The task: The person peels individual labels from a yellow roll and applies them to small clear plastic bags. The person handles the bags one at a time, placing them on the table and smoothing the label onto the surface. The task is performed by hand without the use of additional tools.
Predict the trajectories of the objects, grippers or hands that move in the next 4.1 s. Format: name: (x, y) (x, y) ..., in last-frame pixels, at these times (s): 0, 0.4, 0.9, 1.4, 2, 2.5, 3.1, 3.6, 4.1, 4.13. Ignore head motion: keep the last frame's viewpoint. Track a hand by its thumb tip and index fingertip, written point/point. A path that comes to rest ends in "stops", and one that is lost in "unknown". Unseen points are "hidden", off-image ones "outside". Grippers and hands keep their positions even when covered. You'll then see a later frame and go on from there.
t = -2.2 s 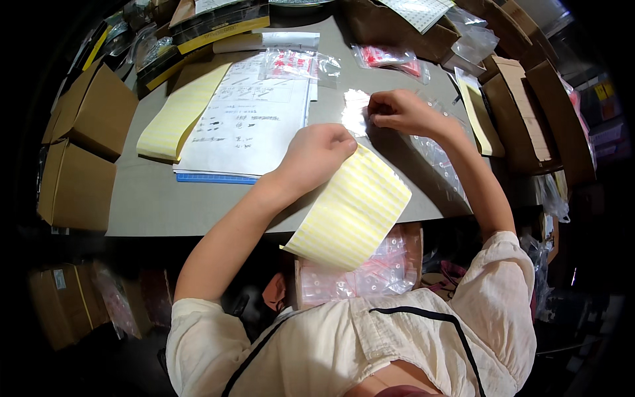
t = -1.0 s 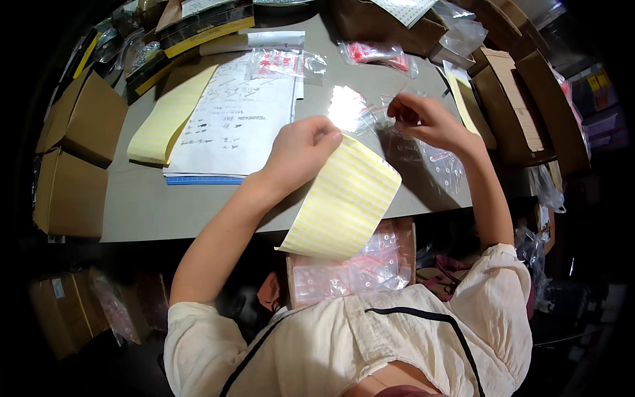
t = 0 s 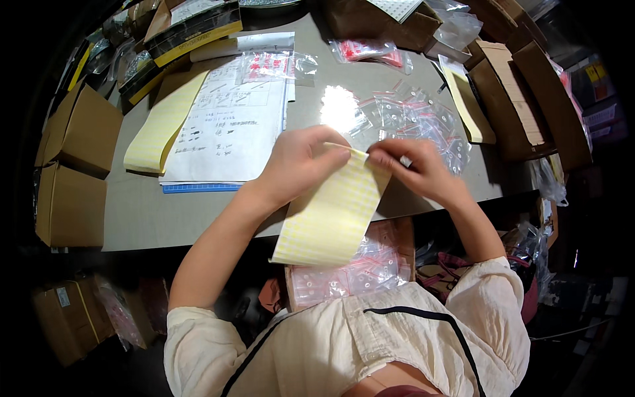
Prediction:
yellow label sheet: (332, 208) (330, 203) (326, 207) (325, 205) (327, 202) (325, 204) (324, 200) (318, 223) (306, 230) (306, 229)
left hand: (344, 152)/(340, 148) (339, 146)/(335, 143) (342, 151)/(339, 145) (334, 146)/(331, 143) (337, 145)/(332, 141) (335, 145)/(331, 141) (329, 142)/(323, 140) (344, 167)/(338, 164) (336, 177)/(335, 169) (337, 178)/(337, 169)
right hand: (379, 155)/(377, 142) (397, 127)/(402, 110) (370, 157)/(371, 146) (379, 155)/(375, 140) (385, 114)/(392, 106) (372, 158)/(370, 144) (370, 137)/(367, 126) (365, 122)/(384, 111) (372, 137)/(375, 125) (375, 134)/(373, 121)

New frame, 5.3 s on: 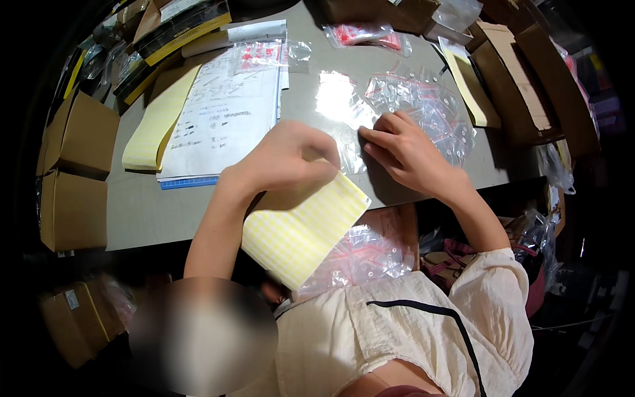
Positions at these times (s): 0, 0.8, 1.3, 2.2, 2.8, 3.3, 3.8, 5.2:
yellow label sheet: (303, 226) (334, 203) (331, 202) (327, 212) (310, 221) (270, 213) (277, 207) (276, 216)
small clear zip bag: hidden hidden hidden hidden hidden (341, 108) (331, 94) (332, 103)
left hand: (330, 173)/(330, 167) (334, 148)/(333, 144) (334, 147)/(330, 148) (335, 157)/(338, 151) (314, 152)/(330, 160) (331, 119)/(333, 121) (322, 99)/(330, 113) (332, 111)/(331, 137)
right hand: (378, 150)/(366, 136) (386, 166)/(389, 152) (395, 176)/(384, 159) (399, 131)/(399, 105) (396, 123)/(397, 112) (369, 88)/(375, 81) (338, 113)/(340, 102) (339, 118)/(338, 86)

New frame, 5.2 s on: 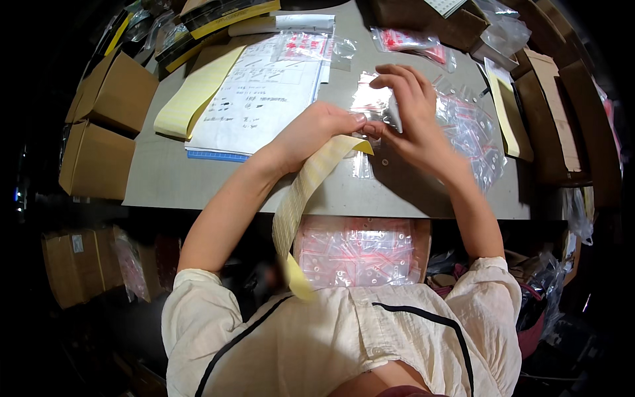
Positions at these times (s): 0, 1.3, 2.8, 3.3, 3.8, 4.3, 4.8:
yellow label sheet: (293, 203) (310, 196) (313, 196) (324, 180) (337, 175) (341, 172) (350, 161)
small clear zip bag: (368, 104) (363, 96) (368, 100) (373, 92) stops
left hand: (366, 111)/(362, 138) (362, 106)/(371, 116) (369, 109)/(374, 140) (334, 88)/(346, 104) (332, 89)/(334, 94) (333, 87)/(335, 80) (351, 106)/(357, 93)
right hand: (373, 121)/(376, 89) (387, 109)/(392, 94) (376, 124)/(379, 96) (439, 104)/(428, 92) (438, 110)/(427, 100) (412, 105)/(401, 97) (392, 116)/(383, 100)

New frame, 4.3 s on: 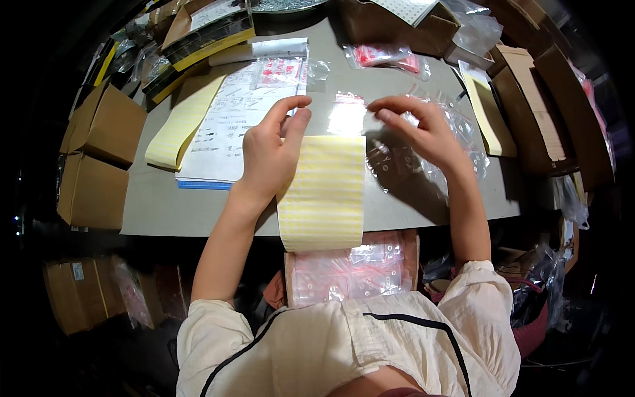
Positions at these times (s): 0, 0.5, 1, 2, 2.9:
yellow label sheet: (321, 194) (328, 182) (325, 191) (286, 234) (284, 227)
left hand: (306, 113)/(309, 105) (323, 131)/(329, 115) (325, 154)/(330, 141) (282, 203)/(287, 180) (275, 195)/(280, 176)
right hand: (384, 120)/(374, 113) (364, 135)/(355, 119) (355, 146)/(350, 130) (314, 186)/(312, 173) (403, 163)/(394, 157)

